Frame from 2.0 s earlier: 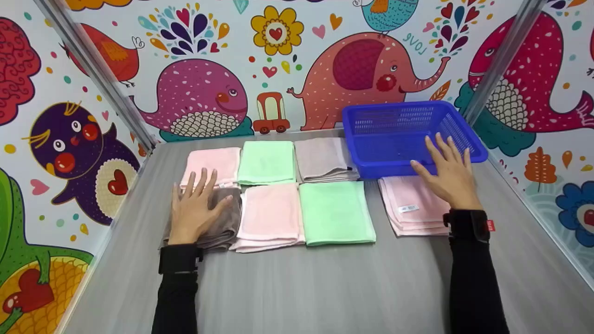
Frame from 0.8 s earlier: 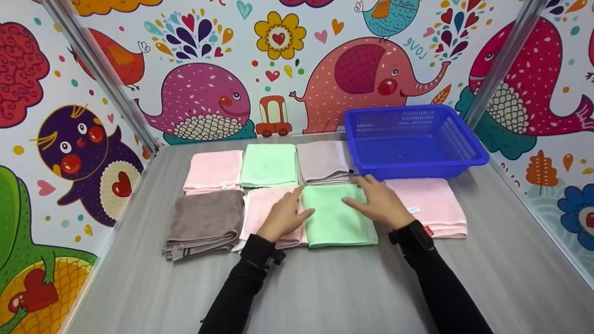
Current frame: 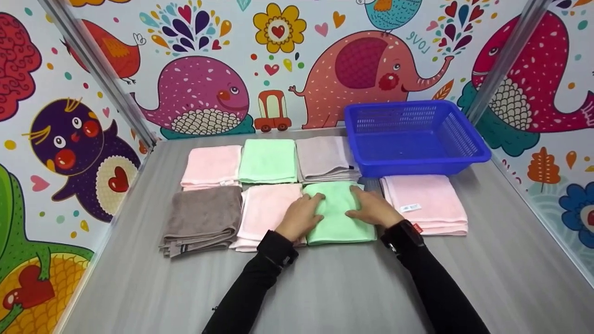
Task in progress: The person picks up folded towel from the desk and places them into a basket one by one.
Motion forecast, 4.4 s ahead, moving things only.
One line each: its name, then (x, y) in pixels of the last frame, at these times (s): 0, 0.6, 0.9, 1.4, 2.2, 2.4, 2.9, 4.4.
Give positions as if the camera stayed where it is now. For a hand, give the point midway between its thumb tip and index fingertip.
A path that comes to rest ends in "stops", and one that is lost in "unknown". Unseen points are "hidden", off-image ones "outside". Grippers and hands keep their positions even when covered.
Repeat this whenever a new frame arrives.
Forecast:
folded light green towel: (338, 212) (336, 212) (336, 200) (355, 154) (389, 135) (386, 141) (382, 146) (385, 145)
left hand: (324, 211) (324, 206) (321, 195) (340, 154) (374, 146) (371, 152) (379, 157) (291, 191)
right hand: (349, 203) (345, 203) (345, 192) (368, 146) (407, 135) (401, 144) (400, 157) (380, 162)

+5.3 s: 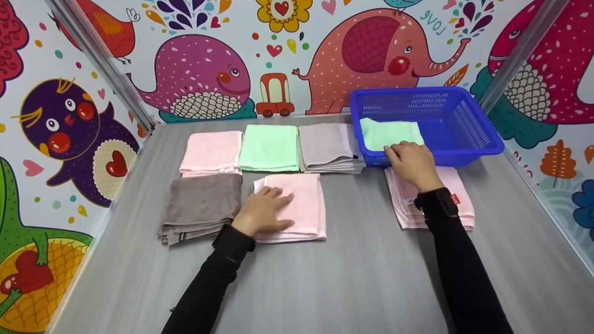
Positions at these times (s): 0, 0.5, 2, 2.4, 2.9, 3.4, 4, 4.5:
folded pink towel: (291, 208) (328, 208) (328, 209) (328, 209) (327, 192) (329, 168) (338, 128) (380, 117)
left hand: (293, 212) (328, 213) (316, 209) (319, 210) (315, 195) (318, 169) (329, 130) (370, 127)
right hand: (387, 154) (387, 154) (332, 207) (332, 208) (333, 191) (338, 163) (348, 125) (392, 114)

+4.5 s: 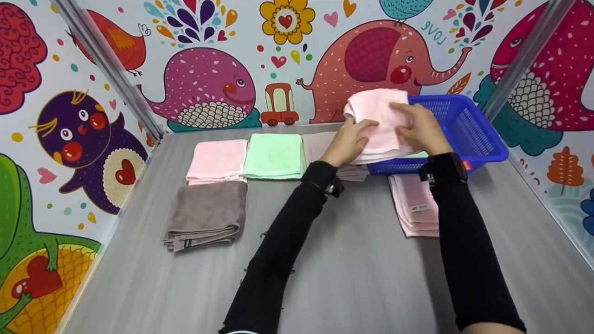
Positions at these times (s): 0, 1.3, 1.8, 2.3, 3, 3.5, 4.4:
folded pink towel: (381, 124) (393, 140) stops
folded pink towel with white label: (416, 206) (416, 206) (416, 206) (416, 206) (433, 207) (399, 216) (351, 216)
left hand: (372, 135) (388, 150) (389, 151) (349, 172) (289, 179) (290, 180) (314, 201)
right hand: (395, 121) (408, 152) (411, 137) (433, 150) (436, 197) (400, 207) (364, 205)

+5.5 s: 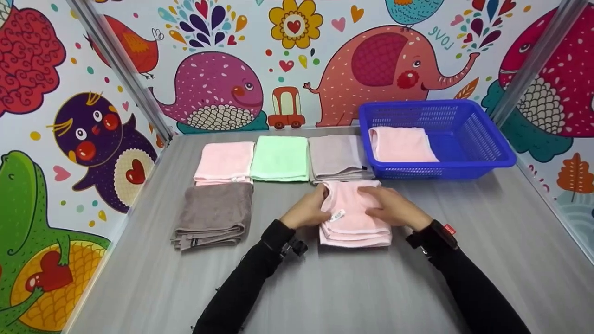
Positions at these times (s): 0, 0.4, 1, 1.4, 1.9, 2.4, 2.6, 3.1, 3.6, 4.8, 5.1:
folded pink towel with white label: (355, 213) (352, 196) (360, 174) (390, 135) (403, 128) (399, 139) stops
folded pale mauve towel: (340, 157) (340, 157) (340, 157) (340, 157) (340, 157) (340, 157) (340, 157) (340, 157) (338, 157) (345, 211) (346, 212)
left hand: (331, 206) (325, 190) (332, 168) (362, 135) (383, 139) (386, 154) (388, 153) (369, 141) (343, 181) (342, 238) (337, 213)
right hand: (364, 203) (366, 185) (376, 164) (407, 125) (424, 124) (416, 151) (416, 155) (410, 148) (411, 162) (412, 163) (412, 158)

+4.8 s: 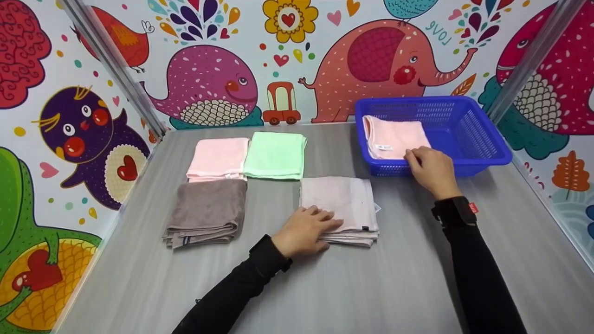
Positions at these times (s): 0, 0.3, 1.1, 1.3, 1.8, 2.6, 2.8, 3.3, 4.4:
folded pale mauve towel: (339, 210) (340, 210) (335, 209) (335, 209) (336, 195) (353, 156) (379, 136) (403, 125) (401, 136)
left hand: (336, 236) (331, 211) (319, 205) (320, 207) (320, 195) (337, 164) (361, 144) (384, 136) (385, 148)
right hand: (408, 160) (407, 155) (356, 204) (357, 202) (359, 188) (379, 146) (405, 126) (428, 119) (420, 142)

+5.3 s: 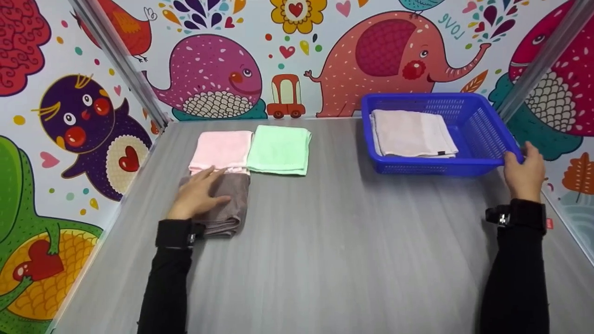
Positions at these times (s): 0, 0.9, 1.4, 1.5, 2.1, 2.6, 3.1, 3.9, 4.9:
folded brown towel: (218, 203) (218, 203) (215, 205) (214, 205) (266, 212) (327, 214) (324, 213) (321, 201) (346, 136)
blue plastic basket: (440, 133) (405, 131) (378, 132) stops
left hand: (228, 187) (222, 194) (214, 191) (207, 192) (257, 202) (313, 200) (309, 201) (305, 195) (324, 131)
right hand: (520, 150) (476, 150) (446, 149) (445, 149) (446, 145) (364, 184) (344, 200) (344, 188) (369, 125)

